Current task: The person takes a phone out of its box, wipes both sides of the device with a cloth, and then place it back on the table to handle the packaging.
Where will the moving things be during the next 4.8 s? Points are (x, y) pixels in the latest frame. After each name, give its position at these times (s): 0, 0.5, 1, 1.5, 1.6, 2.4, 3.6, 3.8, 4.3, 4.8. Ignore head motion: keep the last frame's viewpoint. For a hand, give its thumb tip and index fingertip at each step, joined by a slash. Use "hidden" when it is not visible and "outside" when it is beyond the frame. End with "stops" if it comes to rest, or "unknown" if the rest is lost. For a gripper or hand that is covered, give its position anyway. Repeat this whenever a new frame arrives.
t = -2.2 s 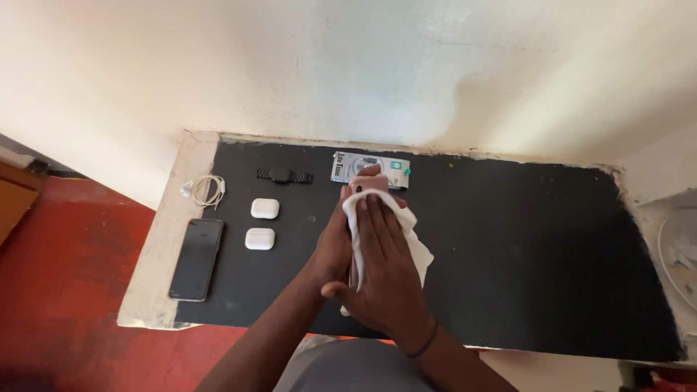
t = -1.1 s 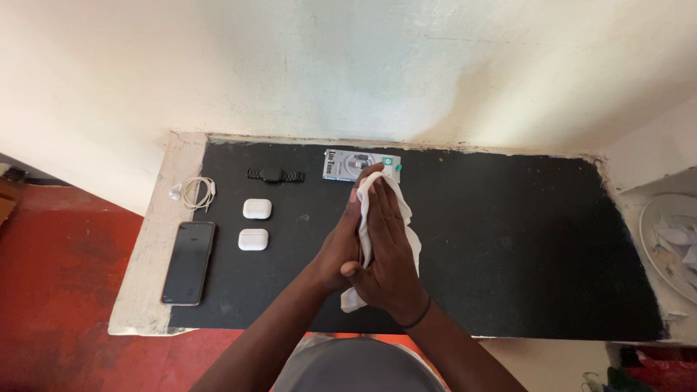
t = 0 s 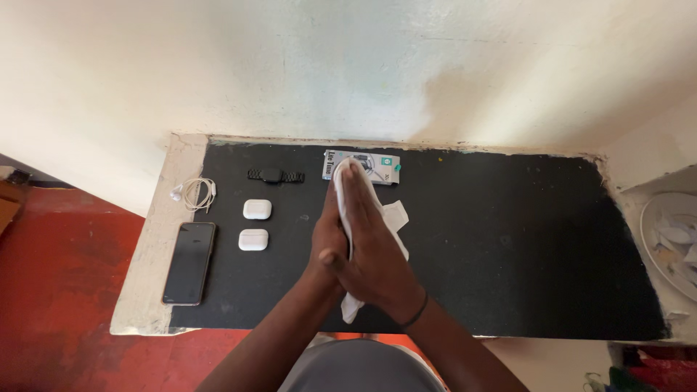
pink smartphone: hidden (337, 210) (361, 243) (359, 254) (358, 257) (354, 211) (358, 249) (358, 241) (356, 259) (364, 251)
white cloth: (381, 223) (394, 240) (395, 237) (415, 232) (415, 239) (394, 215) (446, 228) (443, 223) (379, 205) (403, 222)
left hand: (345, 194)/(348, 167) (317, 174)/(333, 154) (363, 201)/(398, 210) (346, 220)/(376, 197) (357, 208)/(380, 200) (338, 194)/(379, 191) (341, 213)/(373, 195) (335, 212)/(365, 194) (345, 206)/(378, 201) (346, 217)/(378, 216)
right hand: (322, 256)/(349, 169) (347, 306)/(362, 225) (365, 249)/(390, 178) (330, 248)/(356, 181) (357, 216)/(376, 165) (335, 274)/(366, 208) (467, 179)/(488, 194) (449, 198)/(469, 184) (340, 268)/(350, 218) (365, 227)/(376, 202)

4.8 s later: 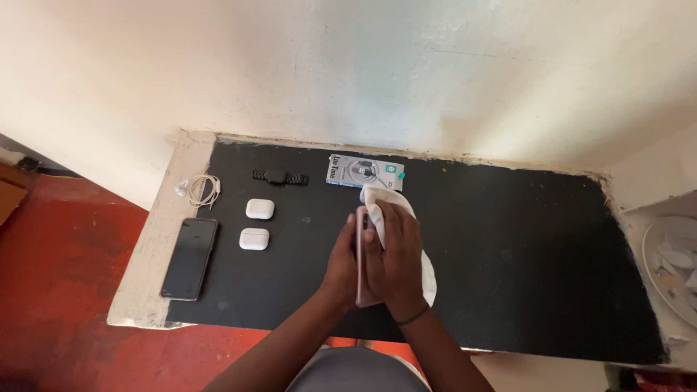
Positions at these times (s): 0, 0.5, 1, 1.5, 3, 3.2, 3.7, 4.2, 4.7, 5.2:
pink smartphone: (364, 256) (358, 221) (347, 225) (372, 249) (357, 235) (350, 212) (361, 252) (371, 242) (359, 218) (353, 239)
white cloth: (405, 229) (381, 258) (402, 270) (402, 235) (392, 208) (390, 220) (398, 227) (370, 313) (357, 295) (401, 210)
left hand: (348, 220)/(380, 221) (336, 191)/(359, 197) (306, 184)/(349, 182) (361, 188)/(400, 174) (338, 180)/(383, 170) (321, 179)/(370, 165) (344, 206)/(386, 205) (363, 215)/(371, 193) (363, 230)/(359, 195) (358, 246)/(335, 178)
right hand: (366, 232)/(379, 208) (371, 242)/(380, 235) (422, 244)/(424, 241) (346, 284)/(377, 194) (332, 258)/(361, 165) (327, 277)/(371, 193) (352, 255)/(364, 187) (400, 230)/(375, 230) (377, 237)/(348, 239) (372, 229)/(372, 209)

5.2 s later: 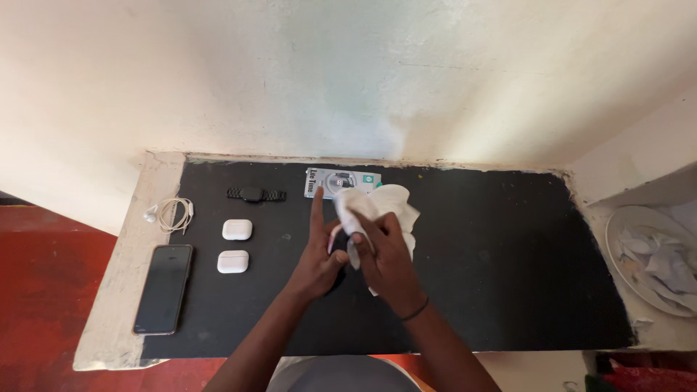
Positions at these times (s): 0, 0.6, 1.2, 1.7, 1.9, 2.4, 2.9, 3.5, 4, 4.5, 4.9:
pink smartphone: (338, 248) (322, 251) (354, 247) (402, 238) (415, 245) (421, 249) (431, 275) (419, 284) (412, 297) (413, 304) (397, 308)
white cloth: (383, 216) (478, 230) (471, 238) stops
printed packaging box: (342, 184) (342, 184) (342, 184) (350, 185) (350, 184) (372, 181) (363, 252) (359, 285) (358, 282) (362, 277) (360, 268)
left hand: (344, 256)/(315, 188) (310, 212)/(318, 210) (336, 210)/(348, 214) (374, 192)/(365, 178) (363, 211)/(371, 166) (376, 207)/(380, 148) (372, 283)/(364, 220) (365, 312)/(365, 260) (365, 308)/(367, 261) (365, 304)/(368, 262) (368, 293)/(351, 256)
right hand: (356, 236)/(355, 217) (427, 212)/(436, 208) (372, 237)/(359, 240) (412, 243)/(406, 232) (423, 251)/(418, 241) (430, 257)/(427, 244) (430, 272)/(416, 258) (415, 293)/(404, 263) (405, 308)/(399, 270) (404, 315)/(398, 280) (389, 318)/(388, 287)

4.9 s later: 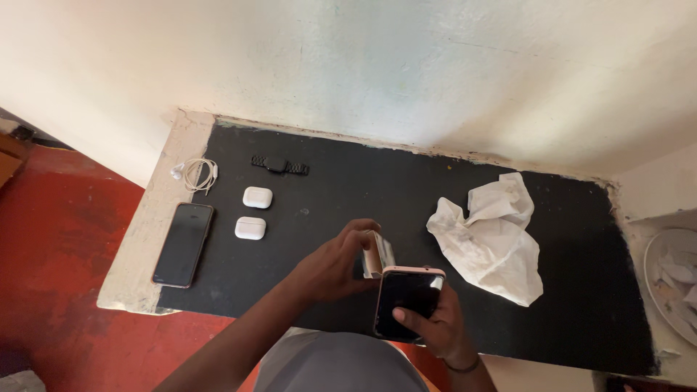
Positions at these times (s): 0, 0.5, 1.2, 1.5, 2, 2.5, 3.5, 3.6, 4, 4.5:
pink smartphone: (407, 302) (408, 300) (408, 299) (408, 297) (404, 297) (405, 298) (404, 305) (408, 304) (446, 268) (413, 256)
printed packaging box: (376, 257) (371, 270) (370, 265) (369, 259) (367, 259) (367, 259) (364, 257) (362, 256) (362, 262) (358, 264)
left hand: (379, 283)/(367, 243) (367, 286)/(376, 249) (366, 259)/(363, 256) (371, 267)/(372, 229) (370, 273)/(368, 243) (370, 277)/(375, 238) (371, 288)/(373, 223) (372, 289)/(371, 222) (374, 293)/(373, 226) (377, 291)/(367, 223)
right hand: (398, 310)/(401, 279) (398, 307)/(399, 267) (399, 302)/(401, 267) (397, 302)/(401, 269) (391, 301)/(396, 270) (392, 302)/(395, 272) (392, 311)/(396, 275) (397, 310)/(403, 278) (434, 269)/(452, 251) (398, 249)/(417, 237)

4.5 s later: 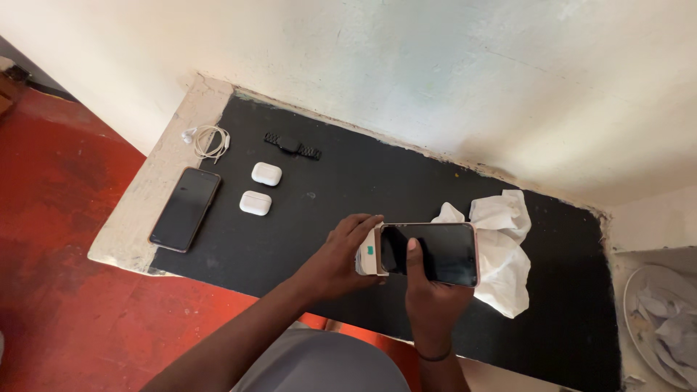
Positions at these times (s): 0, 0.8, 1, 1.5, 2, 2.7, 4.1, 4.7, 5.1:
pink smartphone: (427, 253) (402, 239) (402, 236) (399, 233) (391, 237) (379, 239) hidden hidden hidden
left hand: (382, 283)/(381, 215) (384, 281)/(378, 218) (383, 279)/(377, 217) (386, 274)/(374, 215) (381, 273)/(374, 214) (385, 270)/(375, 213) (385, 279)/(379, 216) (380, 285)/(376, 224) (366, 263)/(374, 233)
right hand: (414, 243)/(432, 234) (387, 235)/(399, 234) (387, 234)/(400, 232) (385, 232)/(396, 228) (375, 238)/(393, 236) (382, 249)/(389, 246) (384, 274)/(392, 259) (387, 271)/(392, 263) (404, 266)/(404, 260)

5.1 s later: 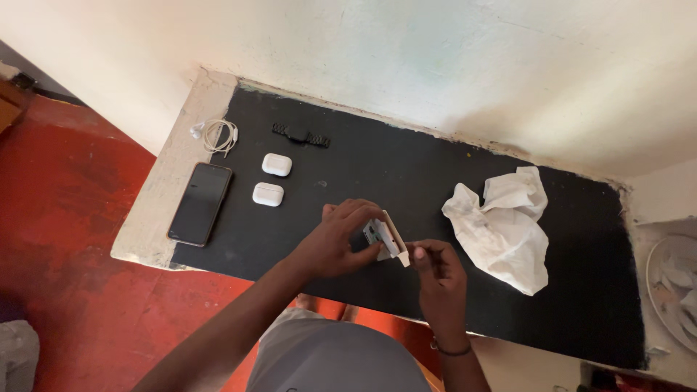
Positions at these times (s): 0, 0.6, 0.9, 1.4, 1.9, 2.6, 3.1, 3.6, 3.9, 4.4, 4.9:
printed packaging box: (384, 237) (386, 242) (387, 242) (381, 244) (385, 242) (381, 242) (384, 241) (385, 240) (387, 240) (384, 238) (343, 238)
left hand: (378, 250)/(384, 219) (385, 258)/(388, 225) (376, 239)/(385, 220) (378, 234)/(380, 221) (375, 227)/(379, 218) (373, 222)/(375, 216) (380, 218)/(375, 214) (381, 228)/(384, 217) (382, 231)/(385, 219) (370, 240)/(374, 221) (336, 222)/(333, 220)
right hand: (416, 251)/(415, 246) (408, 248)/(414, 247) (415, 248)/(416, 244) (398, 253)/(401, 245) (401, 249)/(402, 238) (401, 249)/(401, 242) (409, 241)/(411, 236) (404, 247)/(404, 244) (397, 249)/(404, 241) (382, 250)/(388, 237) (357, 234)/(358, 215)

